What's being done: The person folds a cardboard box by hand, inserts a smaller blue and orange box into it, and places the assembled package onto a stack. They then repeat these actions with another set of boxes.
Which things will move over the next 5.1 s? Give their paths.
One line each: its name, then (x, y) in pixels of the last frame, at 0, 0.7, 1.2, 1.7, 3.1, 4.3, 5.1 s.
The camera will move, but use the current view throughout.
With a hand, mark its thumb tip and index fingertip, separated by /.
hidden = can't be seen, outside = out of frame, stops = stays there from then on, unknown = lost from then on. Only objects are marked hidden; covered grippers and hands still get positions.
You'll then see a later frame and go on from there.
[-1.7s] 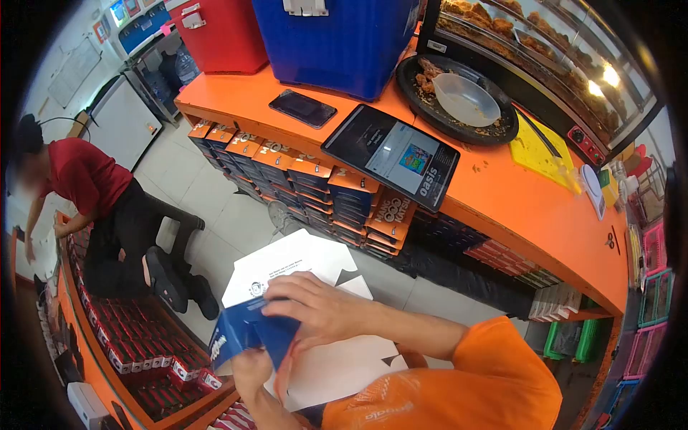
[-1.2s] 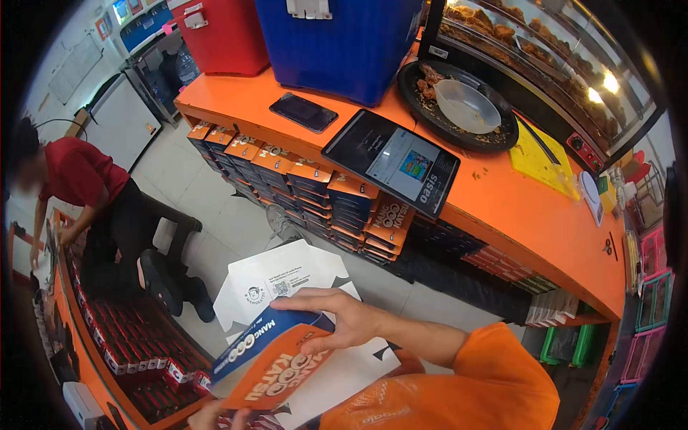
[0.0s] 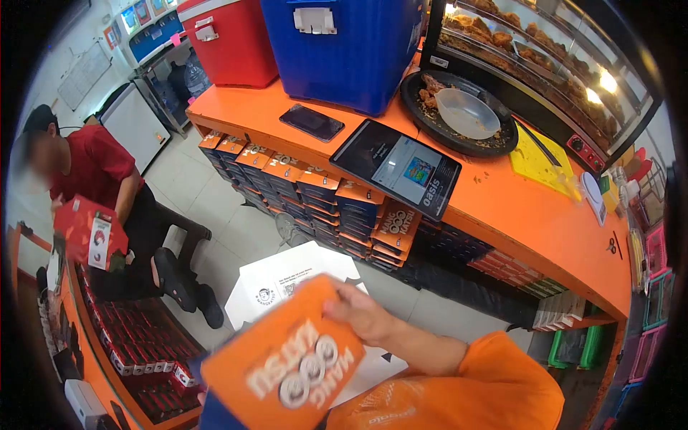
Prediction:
orange and blue cardboard food box: (285, 365) (289, 379) (263, 384) (274, 325) (420, 250) (398, 222) (398, 222)
orange and blue cardboard food box: (285, 274) (285, 274) (285, 274) (285, 274) (285, 274) (233, 338) (264, 273)
left hand: (218, 419)/(188, 367) (282, 406)/(255, 345) (234, 387)/(232, 353) (252, 360)/(213, 334) (395, 341)/(363, 305) (267, 377)/(255, 356) (289, 395)/(286, 384)
right hand: (320, 307)/(296, 290) (307, 382)/(289, 349) (290, 349)/(283, 330) (317, 304)/(300, 270) (434, 262)/(428, 265) (346, 370)/(332, 345) (303, 374)/(299, 340)

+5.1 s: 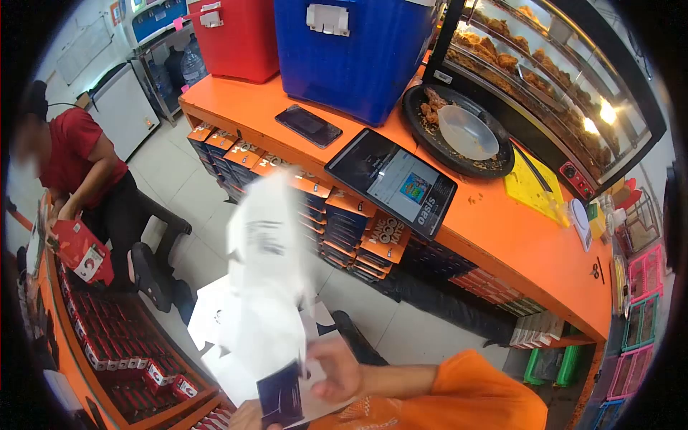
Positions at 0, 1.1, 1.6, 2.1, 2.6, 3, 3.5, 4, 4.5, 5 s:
orange and blue cardboard food box: (269, 306) (241, 365) (260, 339) (265, 347) (278, 351) (231, 366) (255, 400) (262, 381) (268, 393) (279, 392)
left hand: (278, 415)/(275, 403) outside (275, 413)/(271, 406) (283, 413)/(284, 410) (298, 419)/(287, 416) (213, 415)/(191, 393) (248, 400)/(224, 380) (252, 367)/(230, 349) (281, 375)/(252, 358) (283, 424)/(266, 403)
right hand: (295, 397)/(290, 362) (293, 362)/(275, 300) outside/(281, 411) (300, 405)/(284, 401) (294, 415)/(297, 410) outside (285, 420)/(268, 405) (288, 370)/(275, 341) (303, 412)/(242, 373) (291, 378)/(266, 340)

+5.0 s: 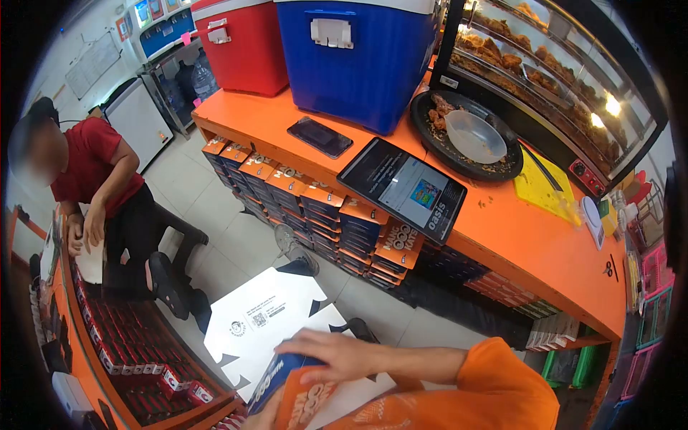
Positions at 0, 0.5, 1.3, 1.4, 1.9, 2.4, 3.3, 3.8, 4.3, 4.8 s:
orange and blue cardboard food box: (292, 392) (287, 397) (309, 402) (296, 398) (271, 357) (283, 357) (409, 242) stops
orange and blue cardboard food box: (274, 322) (274, 322) (274, 322) (274, 322) (274, 322) (274, 322) (268, 356) (239, 346) (227, 317) (281, 368)
left hand: (295, 423)/(279, 404) outside/(251, 385) (287, 408)/(282, 360) (272, 412)/(260, 362) (252, 380)/(215, 356) (252, 374)/(237, 363) (348, 357)/(320, 334) (262, 357)/(261, 344) (336, 382)/(311, 356) (291, 407)/(277, 423)
right hand: (305, 379)/(281, 343) (294, 386)/(286, 362) (307, 379)/(300, 361) (299, 377)/(291, 339) (308, 343)/(291, 316) (308, 349)/(307, 324) (425, 262)/(427, 262) (338, 401)/(323, 373) (321, 374)/(331, 354) (309, 397)/(299, 378)

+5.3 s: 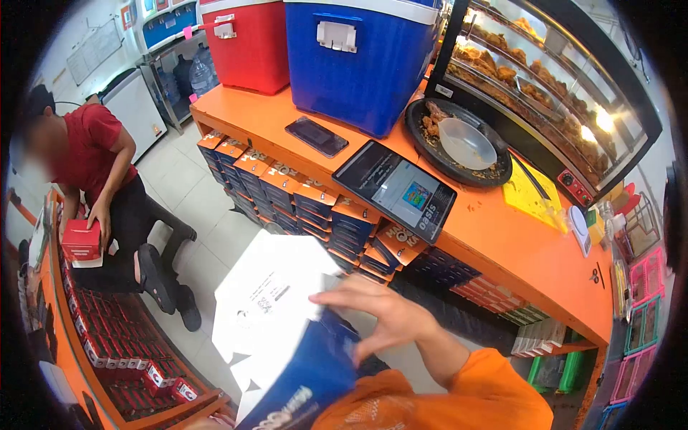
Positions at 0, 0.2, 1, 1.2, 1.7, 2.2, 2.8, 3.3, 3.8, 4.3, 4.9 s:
orange and blue cardboard food box: (285, 339) (257, 358) (261, 352) (263, 357) (270, 374) (281, 391) (279, 372) (284, 397) (301, 380) (311, 380) (286, 385)
left hand: outside outside/(260, 423) (275, 409)/(276, 405) (288, 412)/(280, 401) (245, 404)/(219, 377) (244, 391)/(228, 370) (263, 358)/(241, 345) (308, 393)/(292, 371) outside/(226, 365) (298, 393)/(273, 332) (243, 418)/(234, 337)
right hand: (345, 365)/(316, 305) (300, 398)/(266, 346) (296, 411)/(287, 404) (288, 414)/(267, 405) (297, 428)/(274, 401) (295, 418)/(273, 385) (328, 372)/(294, 356) (328, 410)/(270, 391) (328, 320)/(309, 309) (321, 379)/(302, 345) (305, 361)/(292, 330)

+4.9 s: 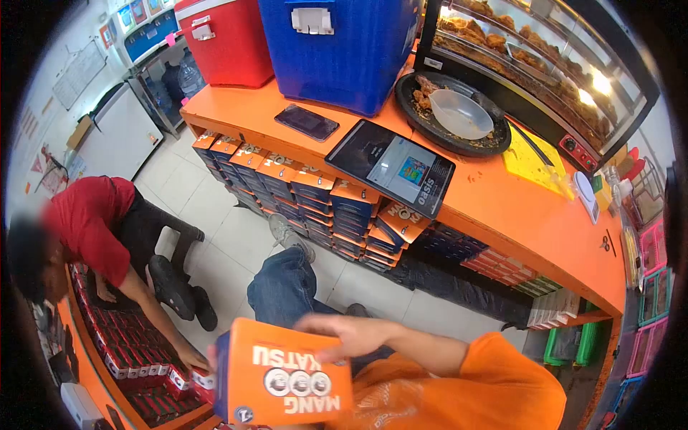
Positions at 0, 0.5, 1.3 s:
orange and blue cardboard food box: (285, 374) (278, 338) (266, 320)
left hand: (250, 410)/(237, 330) (258, 368)/(225, 342) (248, 346)/(226, 328)
right hand: (309, 349)/(295, 318) (304, 319)/(293, 294) (289, 307)/(289, 290)

